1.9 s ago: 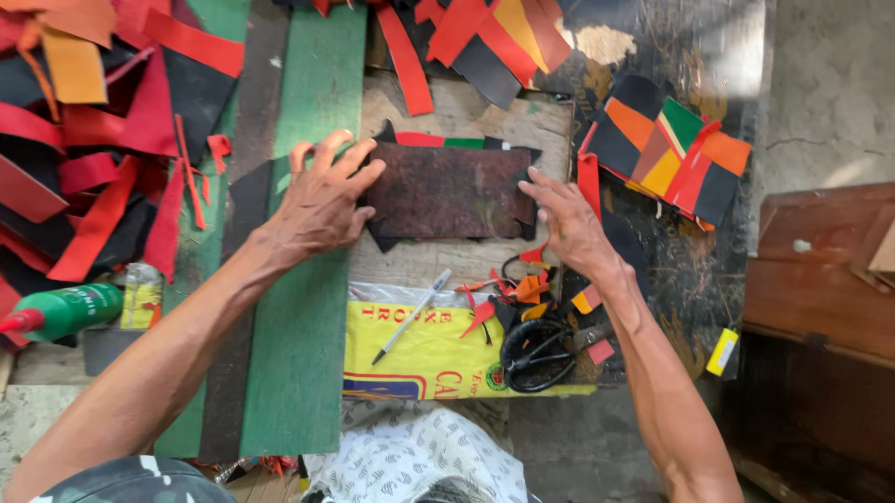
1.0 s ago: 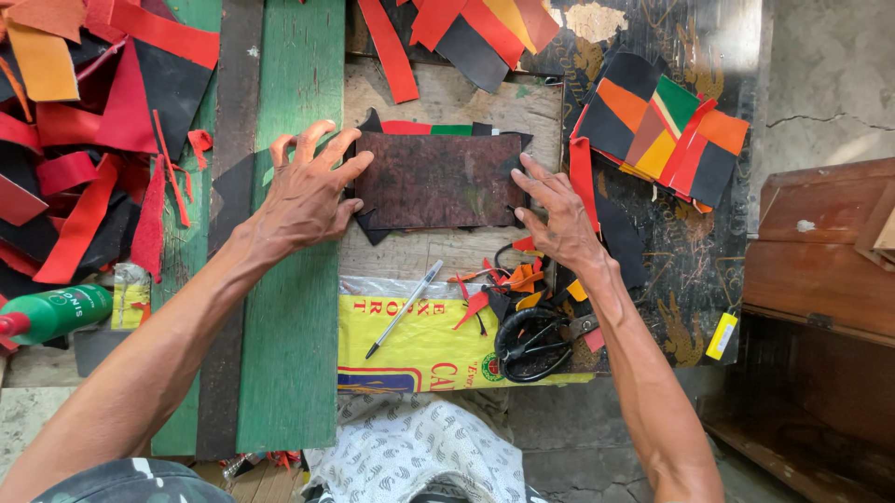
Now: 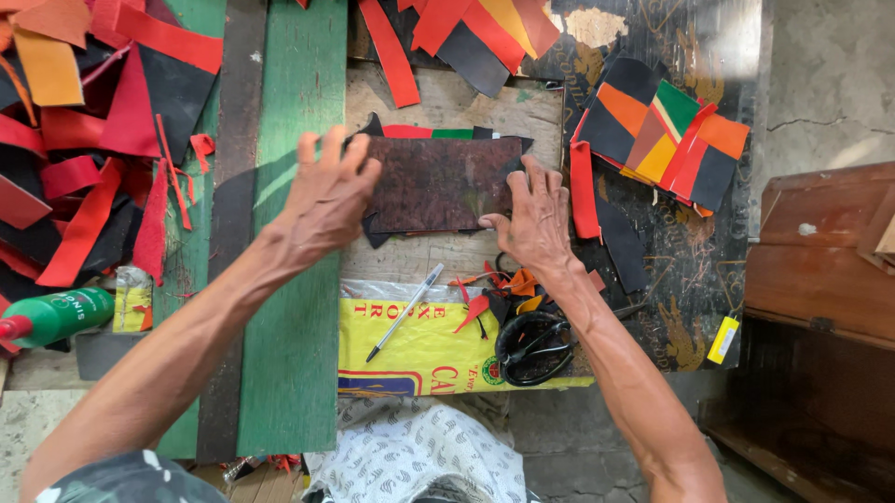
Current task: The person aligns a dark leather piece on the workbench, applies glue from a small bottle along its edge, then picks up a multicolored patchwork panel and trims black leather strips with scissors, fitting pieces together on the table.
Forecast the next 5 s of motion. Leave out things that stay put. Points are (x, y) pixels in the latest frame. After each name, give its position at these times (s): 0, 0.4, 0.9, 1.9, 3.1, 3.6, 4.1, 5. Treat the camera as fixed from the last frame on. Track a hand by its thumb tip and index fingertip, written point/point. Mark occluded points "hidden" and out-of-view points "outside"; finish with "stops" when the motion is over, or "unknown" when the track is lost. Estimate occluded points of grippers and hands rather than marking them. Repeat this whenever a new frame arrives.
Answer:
dark brown rectangular leather piece: (443, 184) (427, 119) (383, 126) (397, 127) (438, 103) (407, 89) (427, 86) (356, 95)
left hand: (355, 201)/(371, 171) (440, 147)/(456, 112) (398, 159)/(411, 116) (411, 163)/(438, 126) (473, 137)/(490, 100) (452, 131)/(465, 88) (474, 128)/(487, 83) (376, 102)/(393, 61)
right hand: (484, 222)/(511, 186) (472, 161)/(466, 125) (409, 178)/(419, 131) (493, 153)/(503, 102) (505, 118)/(500, 72) (482, 133)/(493, 84) (503, 122)/(503, 82) (395, 104)/(411, 60)

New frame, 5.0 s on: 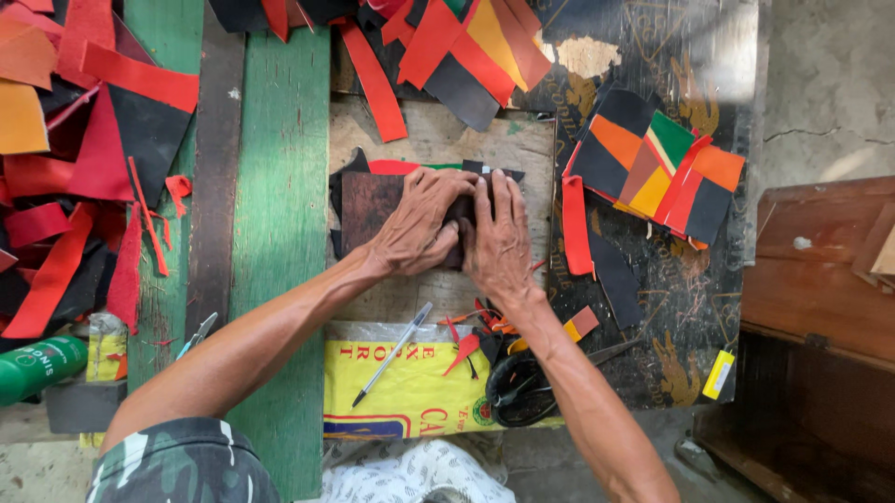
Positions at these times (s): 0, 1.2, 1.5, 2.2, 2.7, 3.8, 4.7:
dark brown rectangular leather piece: (427, 221) (329, 338) (291, 348) (285, 332) (253, 356) (28, 286) (1, 275)
left hand: (450, 230)/(471, 192) (208, 383)/(195, 336) (196, 409)/(175, 354) (207, 398)/(180, 329) (166, 412)/(152, 359) (6, 384)/outside outside
right hand: (465, 225)/(485, 182) (303, 381)/(308, 305) (266, 392)/(269, 316) (260, 377)/(268, 293) (234, 404)/(239, 320) (53, 317)/(47, 243) outside

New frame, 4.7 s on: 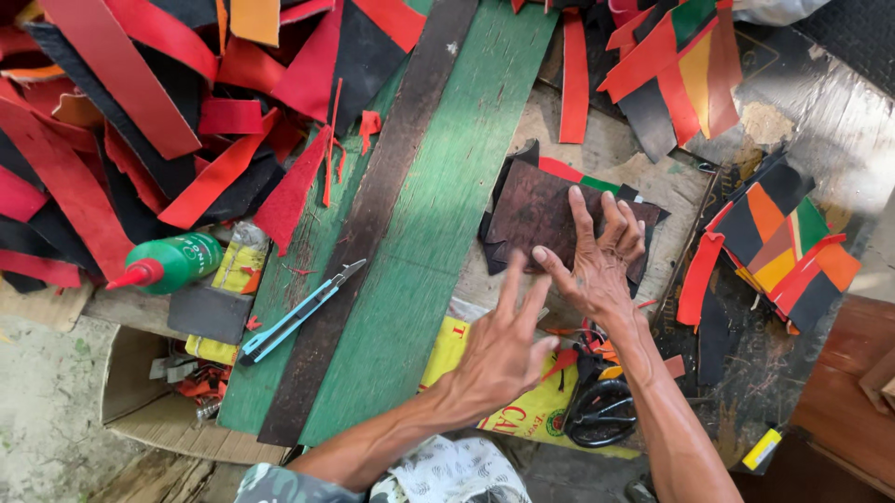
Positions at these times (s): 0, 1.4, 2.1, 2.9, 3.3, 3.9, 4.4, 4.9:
dark brown rectangular leather piece: (572, 225) (834, 222) (822, 243) stops
left hand: (550, 336)/(545, 278) (844, 260)/(871, 235) (834, 278)/(861, 255) (829, 270)/(858, 256) (827, 268)/(857, 246) (828, 267)/(860, 249) (820, 262)/(849, 244) (828, 270)/(860, 252)
right hand: (536, 254)/(574, 195) outside (870, 291)/outside (892, 240)/outside (882, 239)/(890, 227) (871, 218)/(878, 211) (863, 216)/(870, 212) (883, 269)/outside

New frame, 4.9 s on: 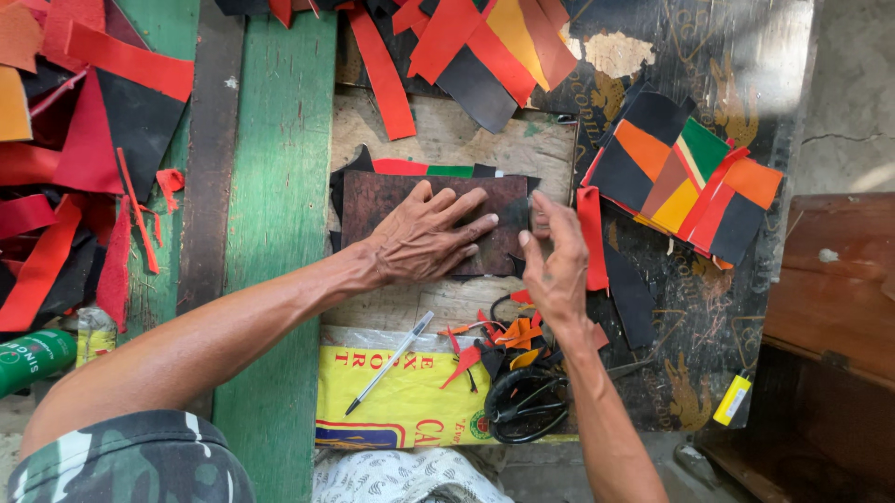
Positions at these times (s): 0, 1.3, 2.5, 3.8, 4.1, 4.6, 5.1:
left hand: (468, 251)/(493, 218) (469, 276)/(492, 234) (472, 279)/(502, 239) (473, 277)/(506, 242) (475, 277)/(508, 244) (476, 276)/(509, 243) (479, 283)/(508, 243)
right hand: (530, 233)/(536, 194) (485, 295)/(513, 233) (554, 257)/(560, 205) (508, 294)/(532, 240) stops

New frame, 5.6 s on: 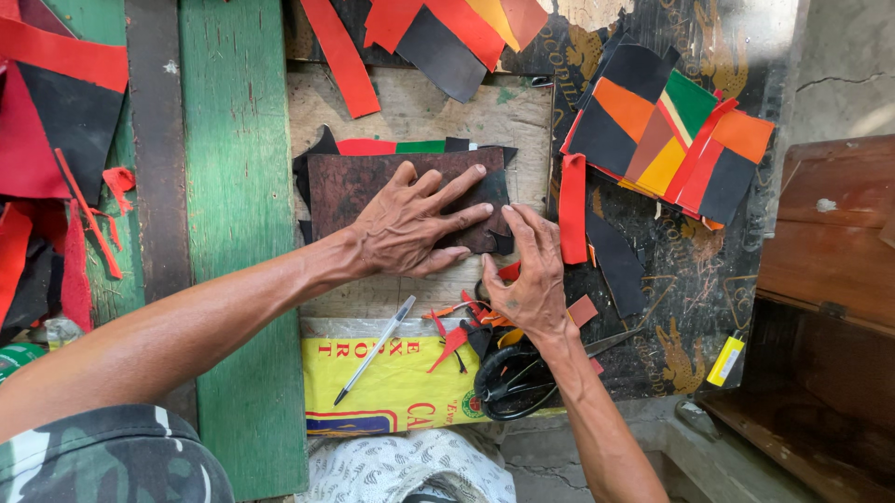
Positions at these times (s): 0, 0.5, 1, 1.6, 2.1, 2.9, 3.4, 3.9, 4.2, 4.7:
dark brown rectangular leather piece: (407, 204) (407, 201) (409, 205) (416, 205) (406, 203) (366, 226) (361, 255) (375, 272) stops
clear ballpoint pen: (375, 349) (375, 349) (375, 349) (375, 349) (375, 349) (375, 349) (375, 349) (215, 321) (434, 249) (483, 261)
left hand: (462, 256)/(486, 206) (462, 252)/(487, 205) (465, 250)/(488, 208) (466, 247)/(493, 209) (461, 244)/(486, 207) (377, 210)/(396, 187) (345, 402)/(325, 371) (264, 437)/(258, 420) (469, 349)/(467, 336) (469, 319)/(491, 299)
right hand: (487, 258)/(508, 206) (488, 256)/(509, 204) (488, 257)/(510, 209) (525, 203)/(537, 143) (497, 202)/(487, 160) (393, 238)/(420, 183) (351, 265)/(392, 211) (357, 280)/(401, 231) (354, 300)/(394, 248) (360, 300)/(399, 254)

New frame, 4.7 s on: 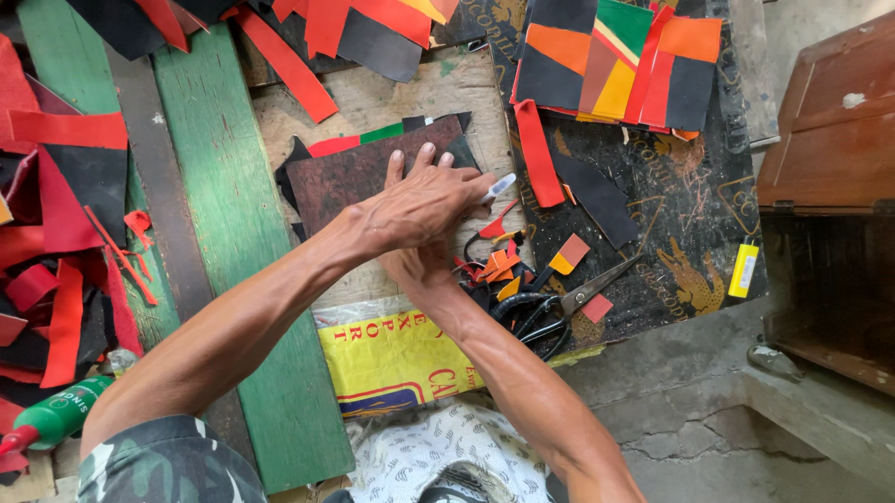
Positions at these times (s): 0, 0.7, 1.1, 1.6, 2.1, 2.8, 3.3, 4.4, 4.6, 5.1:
dark brown rectangular leather piece: (385, 186) (380, 182) (380, 181) (380, 179) (379, 178) (379, 175) (378, 176) (380, 172) (383, 170) (389, 165)
clear ballpoint pen: (492, 191) (490, 200) (503, 208) (503, 195) (497, 191) (493, 180) (474, 168) (492, 161) (487, 129) (454, 69)
left hand: (473, 204)/(491, 186) (460, 204)/(486, 192) (471, 210)/(484, 205) (472, 208)/(489, 189) (470, 198)/(488, 181) (466, 196)/(476, 190) (466, 169)/(461, 165) (479, 170)/(481, 161) (474, 146)/(477, 143) (465, 82)/(458, 81)
right hand: (376, 219)/(397, 161) (378, 214)/(398, 156) (378, 211)/(398, 154) (379, 207)/(398, 150) (373, 207)/(397, 151) (372, 202)/(397, 146) (374, 200)/(397, 144) (377, 200)/(401, 146) (380, 205)/(398, 157) (381, 182)/(395, 138)

